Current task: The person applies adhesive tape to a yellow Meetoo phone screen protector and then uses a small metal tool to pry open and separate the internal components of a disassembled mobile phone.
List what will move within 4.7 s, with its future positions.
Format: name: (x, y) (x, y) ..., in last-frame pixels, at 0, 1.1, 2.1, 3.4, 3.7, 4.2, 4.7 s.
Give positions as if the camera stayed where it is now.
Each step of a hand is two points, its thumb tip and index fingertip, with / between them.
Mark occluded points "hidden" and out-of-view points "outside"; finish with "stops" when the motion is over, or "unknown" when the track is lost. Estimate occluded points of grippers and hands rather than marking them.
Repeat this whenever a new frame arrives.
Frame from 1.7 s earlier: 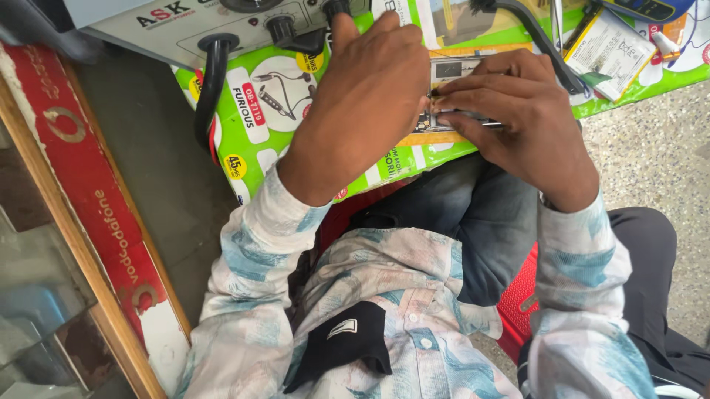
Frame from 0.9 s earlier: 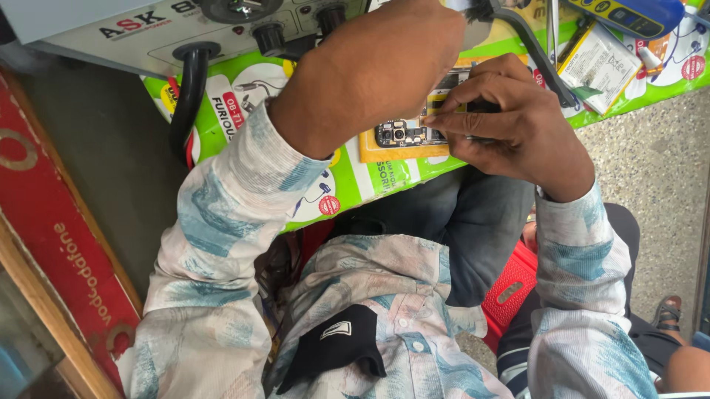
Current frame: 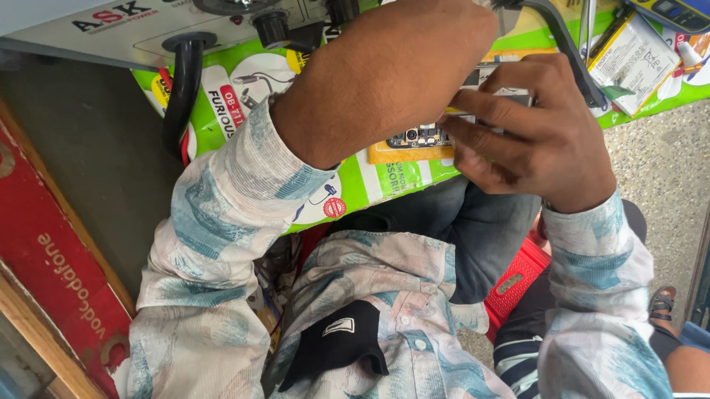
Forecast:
black phone flex ribbon cable: hidden (482, 120) hidden hidden hidden (479, 128) (458, 132)
left hand: (462, 72)/(470, 47) (446, 84)/(455, 54) (456, 88)/(470, 53) (458, 88)/(469, 59) (457, 89)/(467, 61) (459, 91)/(467, 65) (459, 92)/(465, 69)
right hand: (462, 145)/(448, 127) (531, 148)/(514, 120) (498, 146)/(467, 132) (503, 149)/(471, 132) (519, 150)/(490, 132) (536, 156)/(514, 131) (508, 155)/(476, 137)

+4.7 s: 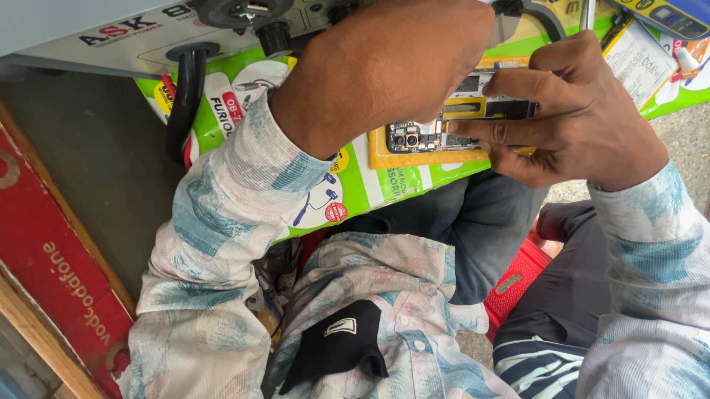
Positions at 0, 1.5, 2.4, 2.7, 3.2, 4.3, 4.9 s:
black phone flex ribbon cable: (448, 127) hidden (470, 125) hidden hidden (465, 126) (454, 127)
left hand: (447, 90)/(452, 67) (441, 91)/(441, 69) (436, 86)/(437, 71) (440, 89)/(434, 73) (438, 88)/(435, 73) (434, 87)/(433, 71) (429, 87)/(429, 73)
right hand: (497, 147)/(466, 132) (487, 154)/(459, 135) (525, 148)/(503, 122) (485, 151)/(454, 135) (485, 149)/(457, 133) (528, 146)/(504, 113) (497, 150)/(469, 132)

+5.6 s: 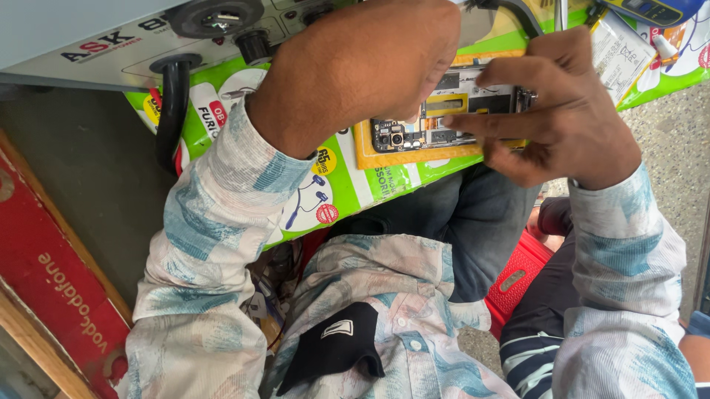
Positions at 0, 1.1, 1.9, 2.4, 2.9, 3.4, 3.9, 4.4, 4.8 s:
black phone flex ribbon cable: (440, 123) (459, 119) (461, 116) (461, 117) (463, 120) (460, 120) (461, 118) (460, 114) (465, 118)
left hand: (419, 85)/(421, 69) (409, 95)/(414, 83) (418, 85)/(420, 69) (415, 104)/(418, 76) (421, 108)/(421, 65) (421, 104)/(423, 60) (421, 93)/(425, 75) (415, 92)/(416, 73) (426, 104)/(420, 69)
right hand: (489, 146)/(460, 126) (512, 137)/(488, 102) (461, 143)/(451, 121) (463, 142)/(446, 120) (466, 146)/(451, 123) (459, 149)/(442, 125) (497, 139)/(484, 112) (479, 149)/(462, 121) (474, 151)/(450, 125)

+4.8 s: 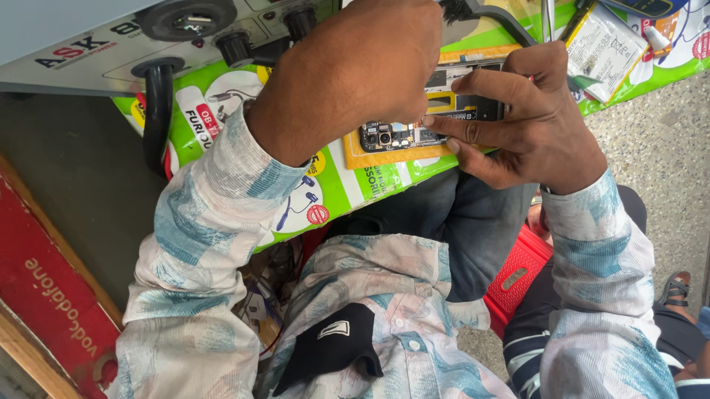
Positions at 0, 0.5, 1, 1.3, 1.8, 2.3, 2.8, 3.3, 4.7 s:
black phone flex ribbon cable: (447, 116) (436, 122) (431, 123) (446, 118) (444, 123) (449, 121) (451, 119) (447, 117) (467, 125)
left hand: (411, 104)/(404, 69) (408, 102)/(402, 75) (408, 105)/(403, 74) (413, 110)/(406, 79) (409, 106)/(410, 78) (409, 102)/(410, 77) (414, 102)/(410, 86) (420, 106)/(409, 79) (440, 112)/(433, 100)
right hand: (459, 148)/(434, 124) (462, 144)/(445, 118) (459, 145)/(441, 119) (458, 146)/(439, 123) (455, 139)/(445, 113) (438, 141)/(434, 116) (439, 142)/(431, 119) (442, 134)/(433, 117) (496, 134)/(501, 110)

